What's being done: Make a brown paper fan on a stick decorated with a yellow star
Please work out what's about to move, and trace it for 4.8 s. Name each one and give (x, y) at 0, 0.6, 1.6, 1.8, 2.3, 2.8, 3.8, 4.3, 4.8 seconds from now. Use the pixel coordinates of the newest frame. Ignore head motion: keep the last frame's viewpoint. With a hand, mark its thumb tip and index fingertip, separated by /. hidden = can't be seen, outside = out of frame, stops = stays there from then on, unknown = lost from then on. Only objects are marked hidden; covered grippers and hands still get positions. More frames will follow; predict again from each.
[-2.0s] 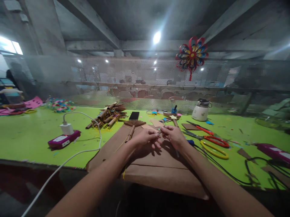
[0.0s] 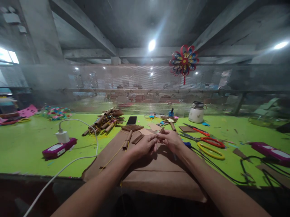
brown corrugated paper piece: (160, 132) (161, 135) (158, 135) (158, 136) (159, 137) (159, 135) (155, 142) (155, 138) (154, 138)
left hand: (161, 139)/(160, 144) (159, 141)/(160, 144) (159, 139)/(160, 144) (160, 141)/(158, 146) (161, 147)/(158, 147) (159, 147)/(157, 145) (158, 139)/(159, 144) unknown
right hand: (157, 135)/(158, 136) (166, 124)/(167, 126) (158, 132)/(159, 137) (158, 131)/(159, 136) (160, 129)/(162, 133) (162, 126)/(160, 132) (157, 136)/(156, 132) (157, 140)/(157, 128) (157, 141)/(157, 127)

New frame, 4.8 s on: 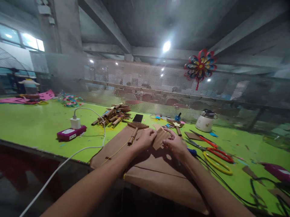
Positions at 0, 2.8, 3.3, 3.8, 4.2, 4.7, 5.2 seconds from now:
right hand: (163, 142)/(164, 128) (159, 142)/(161, 128) (159, 142)/(161, 129) (162, 137)/(162, 138) (164, 135)/(163, 138) (163, 135)/(164, 140) (160, 142)/(159, 138)

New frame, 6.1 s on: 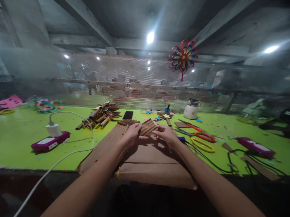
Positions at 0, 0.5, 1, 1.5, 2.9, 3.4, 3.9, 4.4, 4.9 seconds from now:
brown corrugated paper piece: (148, 128) (147, 127) (147, 126) (148, 127) (139, 117) (141, 113) (145, 112) (147, 114) (150, 115)
yellow-handled scissors: (196, 140) (197, 139) (202, 134) (208, 128) (156, 136) (158, 140) (159, 144) (162, 148) (163, 148)
left hand: (144, 125)/(145, 127) (144, 124)/(144, 125) (143, 125)/(142, 124) (145, 126)/(146, 125) (134, 118)/(133, 119) (135, 115)/(134, 115) (138, 114)/(138, 113) (138, 115)/(140, 115) (141, 116)/(142, 117)
right hand: (152, 132)/(153, 130) (200, 143)/(193, 137) unknown

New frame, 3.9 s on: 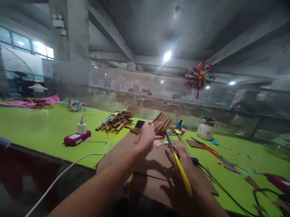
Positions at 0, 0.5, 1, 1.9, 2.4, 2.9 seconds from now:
brown corrugated paper piece: (162, 124) (163, 126) (166, 128) (171, 135) (171, 137) (170, 138)
yellow-handled scissors: (176, 158) (178, 163) (180, 162) (184, 161) (184, 162) (182, 164)
left hand: (154, 124)/(155, 123) (155, 126)/(156, 126) (158, 127)/(158, 128) (164, 133)/(164, 135) (165, 137)/(165, 139) (163, 138)/(162, 140)
right hand: (167, 150)/(168, 152) (168, 153)/(167, 152) (170, 153)/(168, 152) (173, 152)/(170, 153) (173, 153)/(170, 156) (171, 155)/(169, 147)

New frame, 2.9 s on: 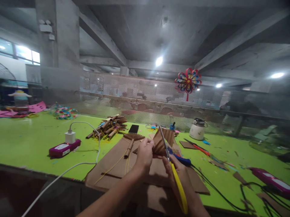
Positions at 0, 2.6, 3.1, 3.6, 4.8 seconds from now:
brown corrugated paper piece: (162, 142) (158, 146) (160, 147) (158, 148) (156, 146)
yellow-handled scissors: (173, 167) (199, 157) stops
left hand: (155, 142)/(154, 144) (158, 144)/(158, 148) (162, 148)/(163, 152) (159, 148)/(159, 154) (156, 148)/(156, 151)
right hand: (163, 159)/(162, 150) (159, 147)/(159, 141) (160, 147)/(160, 139) (157, 148)/(158, 139) (157, 149)/(159, 139)

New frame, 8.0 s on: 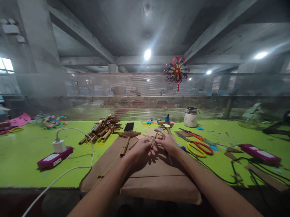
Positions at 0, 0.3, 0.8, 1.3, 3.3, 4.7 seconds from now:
brown corrugated paper piece: (153, 142) (153, 141) (154, 141) (155, 141) (149, 144) (145, 136)
left hand: (155, 141)/(155, 146) (155, 142)/(154, 146) (156, 141)/(156, 146) (156, 142)/(152, 147) (150, 144)/(149, 146) (136, 144)/(138, 144)
right hand: (155, 141)/(155, 129) (155, 143)/(153, 131) (154, 142)/(153, 134) (155, 139)/(156, 130) (150, 145)/(150, 149) (152, 136)/(154, 141)

